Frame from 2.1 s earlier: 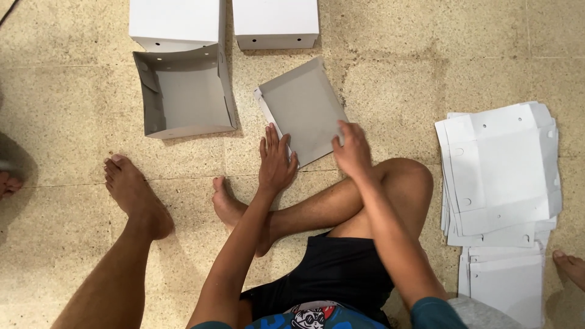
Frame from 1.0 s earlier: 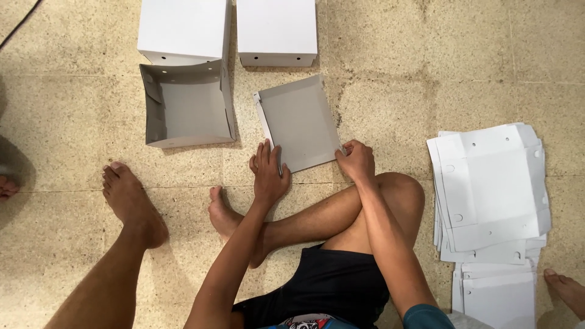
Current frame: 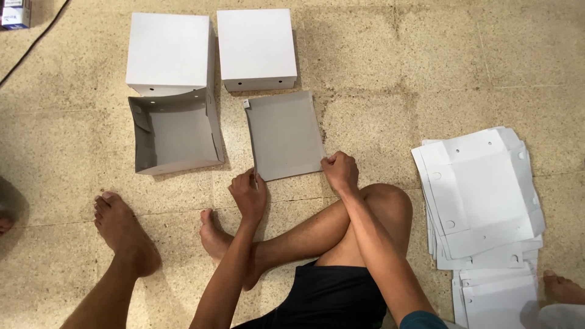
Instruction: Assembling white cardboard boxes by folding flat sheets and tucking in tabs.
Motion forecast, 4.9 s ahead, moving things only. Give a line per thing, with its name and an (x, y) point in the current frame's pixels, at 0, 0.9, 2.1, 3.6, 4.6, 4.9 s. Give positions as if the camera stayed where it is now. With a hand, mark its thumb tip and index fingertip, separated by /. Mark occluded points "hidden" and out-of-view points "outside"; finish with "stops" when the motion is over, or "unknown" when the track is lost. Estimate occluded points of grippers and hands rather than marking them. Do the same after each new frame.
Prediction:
shallow cardboard box lid with gray interior: (285, 135) (277, 134) (287, 139) (279, 135) (279, 133) (274, 140)
left hand: (259, 175)/(255, 170) (255, 175)/(254, 175) (266, 182)/(255, 165) (249, 176)/(246, 164) (250, 173)/(246, 164) (272, 184)/(267, 167)
right hand: (324, 163)/(328, 168) (319, 167)/(314, 159) (324, 161)/(325, 153) (314, 167)/(315, 150) (315, 167)/(317, 160) (311, 182)/(307, 174)

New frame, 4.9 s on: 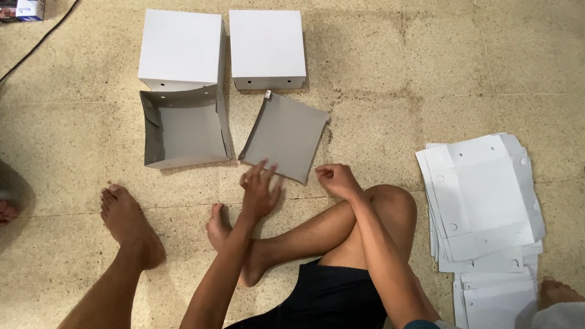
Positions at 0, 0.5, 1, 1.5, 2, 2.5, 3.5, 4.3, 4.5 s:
shallow cardboard box lid with gray interior: (284, 137) (292, 142) (293, 141) (289, 141) (284, 140) (286, 141) (286, 141) (294, 131) (294, 131)
left hand: (281, 180)/(277, 163) (295, 195)/(293, 187) (285, 193)/(291, 186) (285, 189)/(289, 182) (276, 187)/(284, 179) (273, 188)/(284, 180) (277, 184)/(286, 180) (268, 179)/(277, 165) (265, 175)/(272, 162)
right hand: (320, 180)/(315, 173) (344, 159)/(345, 133) (340, 153)/(344, 129) (339, 157)/(333, 148) (334, 160)/(331, 158) (336, 159)/(333, 158) (331, 163)/(329, 161) (335, 155)/(333, 154) (337, 155)/(334, 153)

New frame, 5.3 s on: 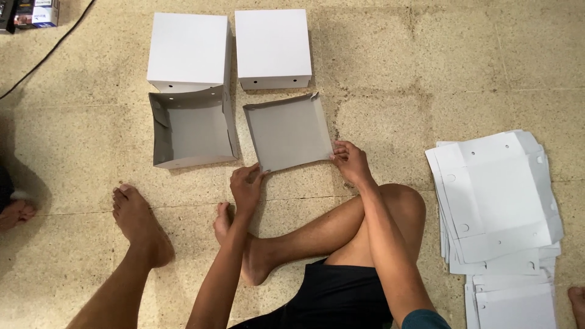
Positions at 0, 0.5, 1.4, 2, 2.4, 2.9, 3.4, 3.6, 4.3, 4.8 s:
shallow cardboard box lid with gray interior: (288, 133) (288, 133) (317, 136) (322, 143) (323, 149) (312, 155) (317, 157) (312, 154) (302, 158) (290, 153)
left hand: (266, 171)/(257, 162) (265, 174)/(263, 164) (321, 186)/(321, 182) (329, 188)/(330, 184) (342, 187)/(342, 183) (332, 198)/(334, 196) (339, 196)/(336, 189) (340, 197)/(336, 189) (323, 192)/(321, 191) (303, 201)/(308, 195)
right hand: (330, 157)/(336, 144) (323, 164)/(326, 154) (363, 132)/(363, 124) (358, 145)/(378, 135) (337, 171)/(343, 163) (325, 178)/(335, 164) (333, 186)/(338, 180) (332, 183)/(336, 177) (315, 187)/(326, 175) (311, 185)/(320, 179)

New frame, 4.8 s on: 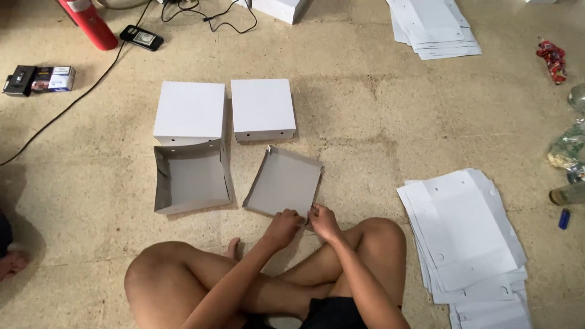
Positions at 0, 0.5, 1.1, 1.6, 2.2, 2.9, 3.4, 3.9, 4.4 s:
shallow cardboard box lid with gray interior: (284, 184) (272, 191) (276, 184) (277, 181) (273, 179) stops
left hand: (297, 229)/(301, 223) (298, 222)/(303, 217) (300, 219)/(304, 210) (284, 224)/(293, 210) (298, 215)/(300, 211) (299, 215)/(298, 212) (297, 214)/(298, 209) stops

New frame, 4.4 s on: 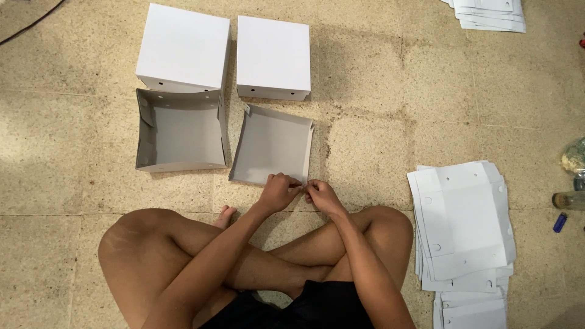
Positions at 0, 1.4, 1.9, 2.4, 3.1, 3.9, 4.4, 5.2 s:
left hand: (300, 189)/(299, 186) (299, 186)/(298, 186) (297, 188)/(297, 188) (298, 190)/(296, 190) (294, 190)/(295, 188) stops
right hand: (308, 186)/(304, 191) (305, 185)/(302, 188) (305, 189)/(304, 191) (304, 192)/(301, 193) (304, 194)/(300, 194) (298, 194)/(300, 194) stops

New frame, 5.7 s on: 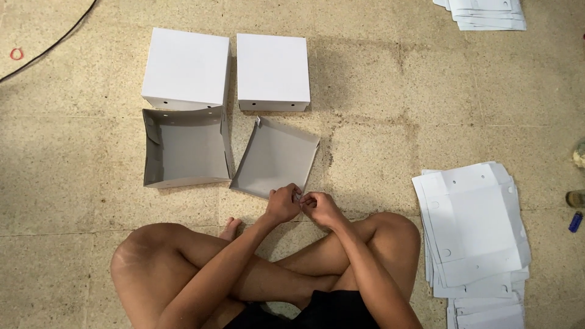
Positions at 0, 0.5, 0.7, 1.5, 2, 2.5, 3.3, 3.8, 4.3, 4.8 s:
shallow cardboard box lid with gray interior: (277, 159) (277, 159) (277, 160) (275, 156) (276, 160) (286, 159) (288, 161) (289, 160) (280, 160) (273, 166)
left hand: (294, 203)/(299, 196) (295, 201)/(297, 203) (296, 202)/(296, 204) (298, 199)/(294, 200) (297, 208)/(294, 207) (264, 203)/(266, 204) (260, 198)/(258, 189) (270, 199)/(261, 191) (304, 200)/(303, 178) (309, 189)/(311, 188)
right hand: (302, 207)/(302, 205) (304, 208)/(303, 206) (301, 208)/(303, 207) (302, 203)/(302, 202) (305, 199)/(303, 201) (327, 189)/(346, 171) (319, 190)/(324, 182) (320, 188)/(324, 180) (316, 184)/(319, 179) (312, 191)/(315, 181)

